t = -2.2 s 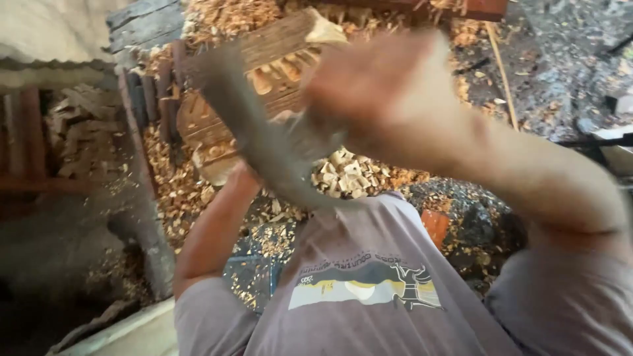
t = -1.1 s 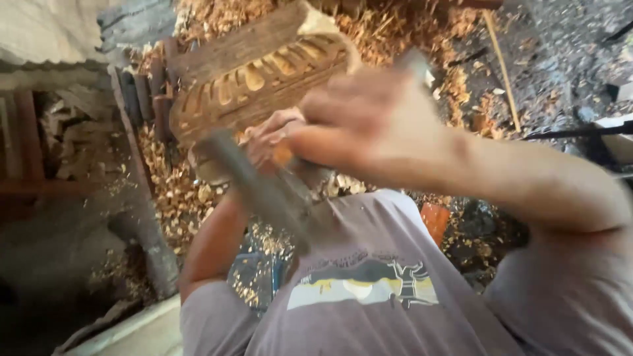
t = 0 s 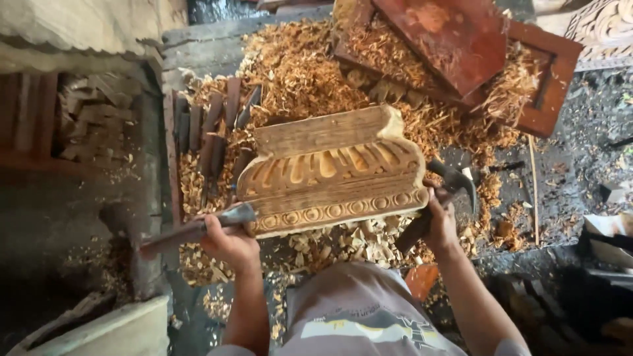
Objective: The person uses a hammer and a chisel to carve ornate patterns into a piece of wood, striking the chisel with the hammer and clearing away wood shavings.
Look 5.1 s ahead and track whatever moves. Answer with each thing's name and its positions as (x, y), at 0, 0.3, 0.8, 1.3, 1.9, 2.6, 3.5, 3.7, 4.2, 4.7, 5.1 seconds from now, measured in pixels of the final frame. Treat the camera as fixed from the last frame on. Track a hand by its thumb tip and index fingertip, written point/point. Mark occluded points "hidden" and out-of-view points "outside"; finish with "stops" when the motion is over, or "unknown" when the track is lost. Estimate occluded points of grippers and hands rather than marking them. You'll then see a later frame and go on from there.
claw hammer: (442, 198) (446, 191) (437, 190) (431, 214) (455, 208) (402, 189) (448, 209) (437, 210) (422, 215) (471, 204) (402, 230)
wide wooden-handled chisel: (198, 229) (183, 202) (186, 204) (221, 175) (311, 163) hidden (346, 179) (345, 175) (341, 166) (337, 156) hidden
carved wooden block: (331, 173) (330, 156) (324, 160) (332, 151) stops
left hand: (211, 220)/(204, 214) (201, 193)/(194, 188) (200, 192)/(194, 193) (234, 179)/(229, 159) (341, 183)/(334, 181) (360, 189)/(359, 186) (369, 190)/(370, 183) (370, 193)/(373, 184) (365, 190)/(375, 176) (357, 182)/(357, 174) (351, 196)/(353, 181)
right hand: (431, 192)/(424, 181) (429, 185)/(422, 183) (423, 183)/(420, 181) (411, 202)/(416, 208) (422, 209)/(432, 206) (431, 188)/(442, 183) (468, 193)/(474, 191) (487, 212)/(475, 200) (457, 201)/(454, 202) (469, 212)/(477, 208) (431, 220)/(444, 219)

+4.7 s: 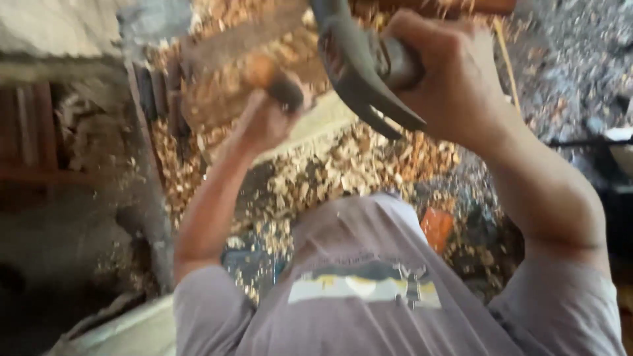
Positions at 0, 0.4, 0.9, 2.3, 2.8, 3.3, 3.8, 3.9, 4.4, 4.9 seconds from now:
claw hammer: (381, 64) (301, 99) (327, 111) (312, 109) (310, 126) (323, 109) (315, 118) (316, 109) (370, 123) (400, 156)
wide wooden-handled chisel: (280, 87) hidden hidden hidden hidden hidden hidden hidden (249, 127) (176, 143)
left hand: (308, 112)/(307, 105) (309, 132)/(308, 115) (315, 144)/(309, 128) (288, 145)/(288, 139) (305, 146)/(309, 137) (298, 146)/(300, 139) (308, 143)/(309, 136) (308, 142)/(308, 135) (284, 130)/(275, 122) (207, 130)/(200, 130)
right hand: (383, 76)/(388, 66) (334, 85)/(337, 73) (347, 88)/(351, 82) (346, 102)/(337, 84) (328, 106)/(326, 100) (341, 101)/(342, 91) (330, 98)/(334, 86) (341, 94)/(345, 81) (385, 119)/(393, 118) (390, 165)/(394, 154)

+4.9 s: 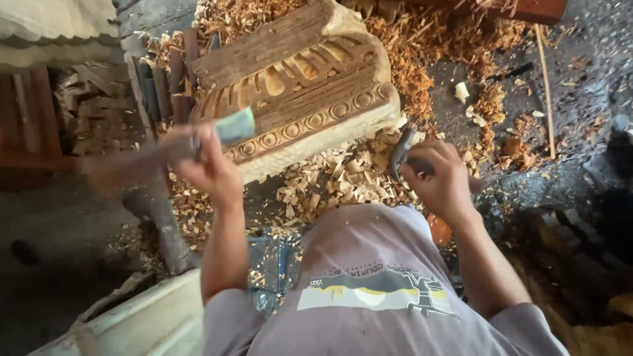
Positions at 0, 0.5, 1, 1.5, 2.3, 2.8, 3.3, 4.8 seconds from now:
claw hammer: (415, 163) (417, 149) (417, 149) (420, 159) (356, 97) (365, 86) (471, 64) (435, 136)
wide wooden-handled chisel: (173, 150) (173, 176) (178, 176) (238, 126) (301, 120) (333, 116) (326, 98) (162, 167)
left hand: (206, 134)/(199, 134) (195, 146)/(178, 151) (202, 149)/(189, 152) (285, 124)/(277, 117) (346, 131)/(342, 127) (356, 122)/(353, 115) (350, 122)/(351, 107) (193, 139)/(172, 140)
right hand: (404, 169)/(408, 157) (515, 330)/(509, 333) (525, 302)/(515, 330) (429, 169)/(425, 145) (408, 90)/(419, 80) (427, 84)/(432, 76) (472, 98)/(517, 40) (429, 149)/(448, 138)

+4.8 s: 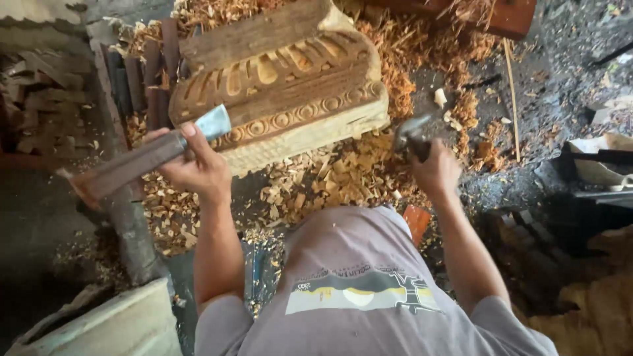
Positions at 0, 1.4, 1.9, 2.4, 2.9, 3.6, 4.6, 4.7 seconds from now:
claw hammer: (417, 141) (421, 157) (430, 136) (501, 56) (417, 94) (477, 76) (390, 102) (376, 121)
wide wooden-handled chisel: (150, 156) (138, 138) (327, 90) (350, 98) (351, 100) (352, 102) hidden hidden
left hand: (186, 128)/(164, 128) (178, 119)/(168, 118) (354, 110)/(348, 110) (357, 116)/(356, 111) (361, 121)/(363, 94) (362, 118)/(366, 107) (323, 125)/(324, 107) (328, 120)/(326, 104)
right hand: (412, 153)/(429, 144) (367, 166)/(364, 147) (421, 152)/(435, 142) (484, 74)/(503, 51) (455, 70)/(455, 84) (459, 88)/(468, 84) (391, 80)/(418, 75) (391, 87)/(400, 82)

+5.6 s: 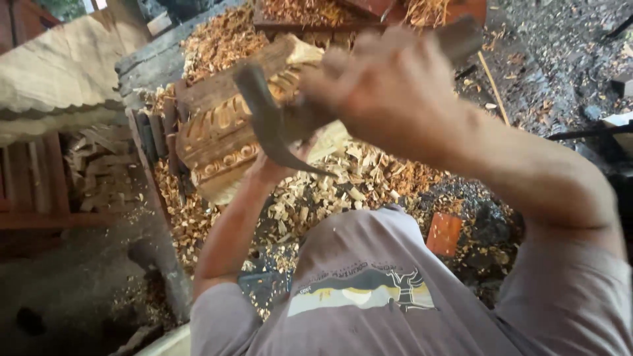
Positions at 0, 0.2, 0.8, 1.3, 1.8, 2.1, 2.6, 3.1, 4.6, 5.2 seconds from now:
claw hammer: (305, 119) (313, 122) (319, 92) (316, 115) (323, 133) (330, 133) (343, 104) (336, 122) (373, 115) (351, 112)
left hand: (317, 130)/(313, 128) (323, 132)/(320, 130) (312, 133)/(309, 133) (320, 136)/(319, 129) (317, 138)/(314, 128) (322, 138)/(312, 129) (318, 137)/(314, 131) (324, 139)/(319, 126) (334, 131)/(334, 120) (336, 133)/(329, 126)
right hand: (333, 90)/(333, 84) (321, 96)/(320, 93) (351, 83)/(350, 76) (325, 94)/(328, 94) (342, 110)/(341, 106) (343, 105)/(349, 108) (351, 90)/(363, 90) (354, 96)/(368, 94) (389, 105)/(395, 104) (361, 102)/(365, 94)

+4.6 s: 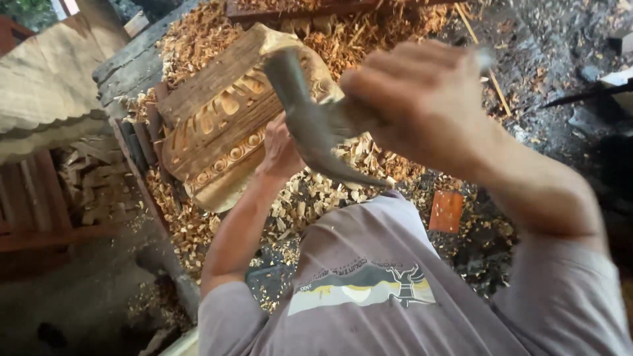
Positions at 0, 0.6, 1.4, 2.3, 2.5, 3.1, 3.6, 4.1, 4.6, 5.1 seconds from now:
claw hammer: (346, 117) (329, 113) (338, 128) (380, 122) (379, 125) (304, 133) (306, 127) (311, 135) (332, 95) (273, 132)
wide wooden-handled chisel: hidden hidden hidden (251, 117) (261, 128) hidden hidden hidden (240, 109) hidden
left hand: (319, 130)/(318, 119) (322, 133)/(314, 126) (329, 140)/(324, 129) (278, 119)/(283, 114) (290, 134)/(290, 125) (299, 154)/(293, 147) (304, 162)/(287, 153) (309, 150)/(298, 139) (273, 118)/(272, 112) (285, 150)/(277, 144)
right hand: (362, 104)/(368, 103) (338, 101)/(341, 92) (361, 105)/(363, 108) (376, 120)/(383, 111) (387, 119)/(382, 114) (324, 114)/(331, 110) (322, 122)/(331, 111) (321, 116)/(322, 116) (347, 87)/(358, 96) (293, 111)/(299, 103)

